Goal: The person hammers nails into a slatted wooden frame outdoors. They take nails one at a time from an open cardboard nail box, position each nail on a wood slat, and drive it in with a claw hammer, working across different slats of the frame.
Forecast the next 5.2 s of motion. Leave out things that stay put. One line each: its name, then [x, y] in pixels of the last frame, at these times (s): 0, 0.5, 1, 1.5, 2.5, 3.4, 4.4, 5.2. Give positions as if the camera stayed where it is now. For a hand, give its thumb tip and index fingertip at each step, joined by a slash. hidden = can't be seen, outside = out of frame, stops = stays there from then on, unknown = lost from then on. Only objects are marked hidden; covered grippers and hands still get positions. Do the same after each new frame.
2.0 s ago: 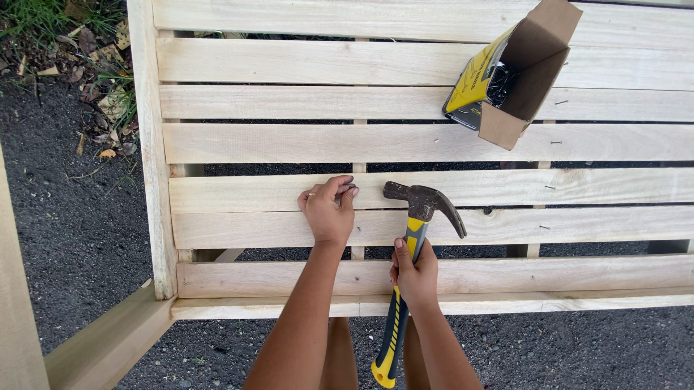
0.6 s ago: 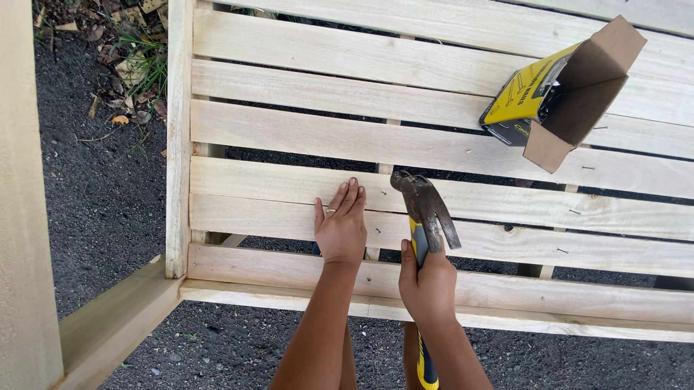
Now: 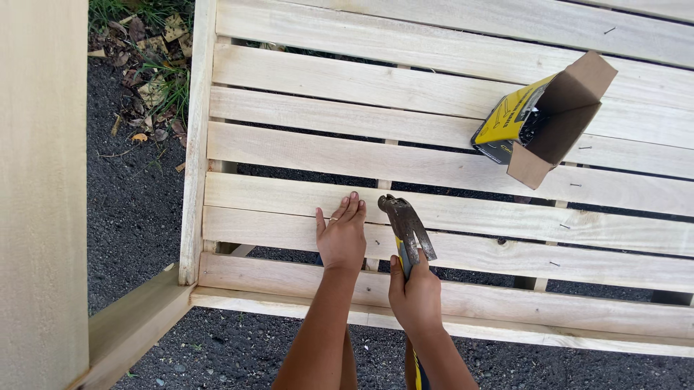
claw hammer with yellow and gray handle: [409, 255] [531, 238] [572, 218] [585, 212] [428, 222] [427, 223] [428, 223] [423, 216]
left hand: [357, 218]/[364, 207] [488, 168]/[502, 157] [490, 146]/[488, 147] [506, 136]/[493, 120] [382, 166]/[381, 169] [385, 170]/[384, 173] [377, 177]/[376, 167] [362, 192]/[371, 174]
right hand: [394, 261]/[404, 261] [507, 236]/[506, 246] [550, 211]/[546, 228] [555, 209]/[554, 218] [416, 225]/[422, 234] [415, 226]/[421, 232] [416, 224]/[416, 226] [411, 216]/[416, 218]

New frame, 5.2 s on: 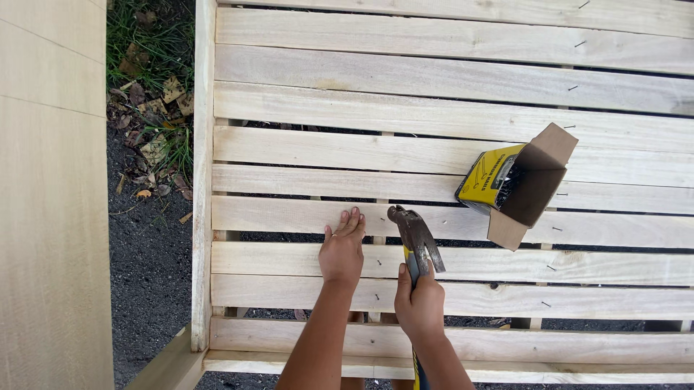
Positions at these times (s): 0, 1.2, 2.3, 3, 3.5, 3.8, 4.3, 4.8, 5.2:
claw hammer with yellow and gray handle: [414, 261] [547, 245] [473, 217] [446, 242] [431, 233] [420, 238] [411, 234] [415, 236] [514, 243]
small steel nail: hidden hidden [391, 213] [378, 185] [385, 186] [380, 190] [382, 189] [385, 188] [388, 187]
left hand: [356, 236]/[364, 218] [474, 193]/[473, 191] [392, 218]/[396, 214] [381, 189]/[377, 191] [383, 191]/[381, 193] [379, 195]/[379, 196] [362, 201]/[365, 182] [355, 207]/[363, 192] [451, 191]/[459, 181]
right hand: [403, 263]/[408, 263] [541, 242]/[522, 253] [438, 230]/[453, 225] [418, 250]/[429, 252] [418, 237]/[423, 256] [407, 239]/[416, 242] [402, 239]/[414, 241] [402, 231]/[407, 223] [497, 240]/[490, 254]

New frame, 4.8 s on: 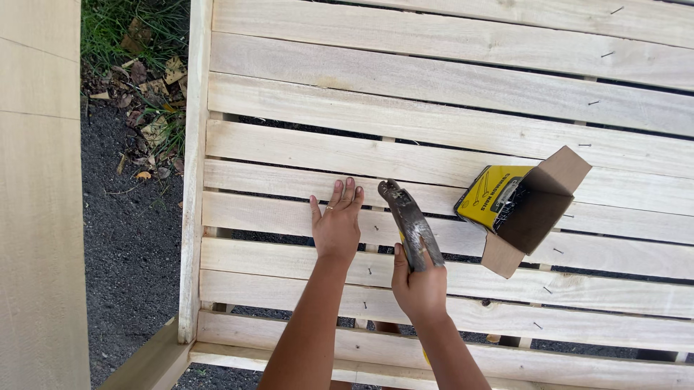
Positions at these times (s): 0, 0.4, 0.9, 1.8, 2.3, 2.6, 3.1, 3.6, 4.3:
claw hammer with yellow and gray handle: [411, 247] [513, 267] [553, 284] [554, 245] [493, 232] [469, 222] [431, 215] [424, 226] [423, 228]
small steel nail: hidden hidden hidden hidden [461, 234] [423, 228] [382, 160] [383, 165] [390, 168]
left hand: [353, 209]/[363, 193] [452, 207]/[461, 196] [476, 224]/[476, 212] [517, 210]/[520, 188] [452, 232]/[451, 224] [412, 235]/[421, 223] [382, 164]/[378, 165] [378, 166]/[377, 170] [385, 172]/[382, 174]
right hand: [398, 241]/[404, 233] [495, 262]/[486, 275] [541, 277]/[524, 290] [524, 237]/[522, 253] [455, 236]/[470, 234] [432, 227]/[448, 227] [410, 218]/[414, 225] [407, 227]/[414, 229] [409, 227]/[414, 234]

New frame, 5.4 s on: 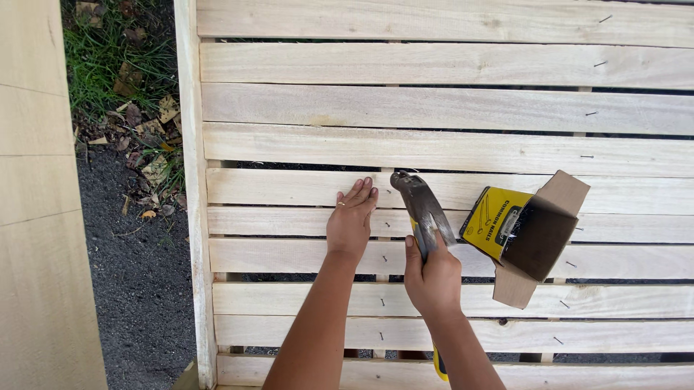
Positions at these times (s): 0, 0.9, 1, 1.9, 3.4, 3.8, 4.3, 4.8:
claw hammer with yellow and gray handle: [424, 236] [559, 293] [551, 290] [552, 249] [448, 216] [442, 213] [439, 215] [430, 208]
small steel nail: hidden hidden hidden [481, 210] [388, 153] stops
left hand: [370, 206]/[378, 192] [489, 232]/[488, 230] [485, 230]/[482, 225] [454, 210]/[459, 210] [382, 161]/[376, 152] [382, 162]/[379, 154] [385, 165]/[385, 152] [382, 171]/[385, 149]
right hand: [409, 237]/[414, 237] [544, 289]/[530, 303] [536, 288]/[522, 301] [538, 246]/[519, 258] [425, 217]/[429, 229] [419, 216]/[424, 224] [417, 216]/[422, 226] [419, 208]/[422, 217]

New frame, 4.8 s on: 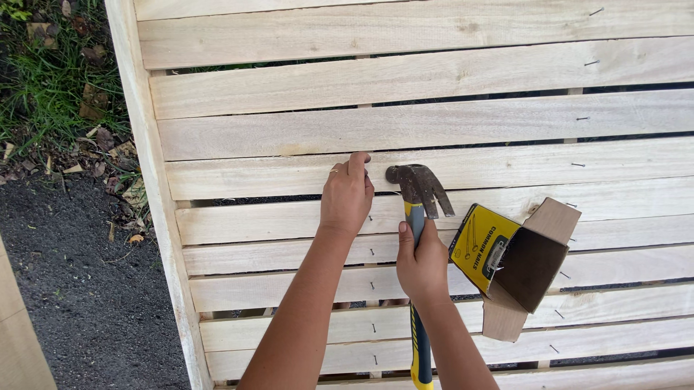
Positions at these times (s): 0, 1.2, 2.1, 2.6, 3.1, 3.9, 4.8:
claw hammer with yellow and gray handle: [415, 220] [415, 221] [404, 223] [407, 216] [465, 251] [554, 254] [544, 171]
open yellow cardboard nail box: [514, 263] [514, 263] [514, 263] [514, 263] [514, 263] [480, 228] [519, 164]
left hand: [363, 181]/[364, 159] [366, 169]/[349, 169] [366, 173]/[349, 168] [347, 196]/[345, 168] [373, 192]/[376, 178] [480, 243]/[473, 242] [462, 209]/[480, 185]
right hand: [403, 222]/[408, 229] [401, 224]/[412, 231] [394, 229]/[405, 230] [393, 222]/[398, 233] [452, 257]/[444, 271] [525, 251]/[531, 258] [488, 176]/[511, 179]

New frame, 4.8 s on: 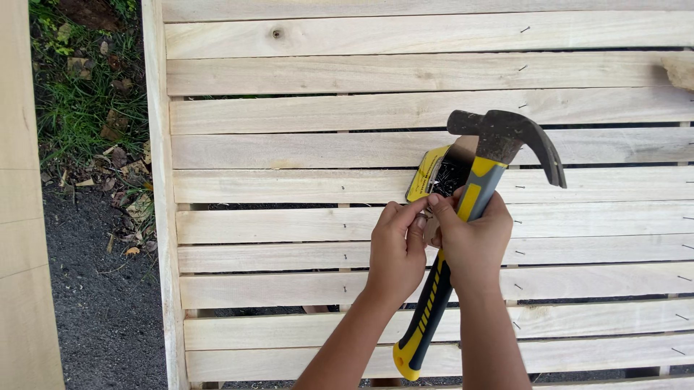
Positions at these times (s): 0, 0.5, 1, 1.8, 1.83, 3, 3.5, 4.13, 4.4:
claw hammer with yellow and gray handle: [477, 190] [382, 204] [391, 220] [387, 205] [385, 205] [431, 230] [507, 258] [503, 239] [437, 225]
small steel nail: [425, 213] [329, 154] [345, 154] [352, 160] [352, 160] hidden hidden hidden hidden
small steel nail: hidden hidden hidden hidden hidden hidden hidden [440, 196] [362, 166]
left hand: [419, 223]/[433, 203] [328, 154]/[328, 153] [345, 154]/[345, 155] [350, 164]/[336, 151] [350, 163]/[336, 151] [354, 165]/[359, 153] [439, 188]/[437, 184] [445, 196]/[436, 197] [370, 174]/[363, 162]
right hand: [434, 193]/[454, 196] [361, 209]/[368, 216] [373, 223]/[380, 227] [370, 208]/[382, 218] [368, 208]/[381, 215] [410, 229]/[413, 238] [484, 255]/[482, 270] [475, 238]/[474, 252] [412, 227]/[414, 238]

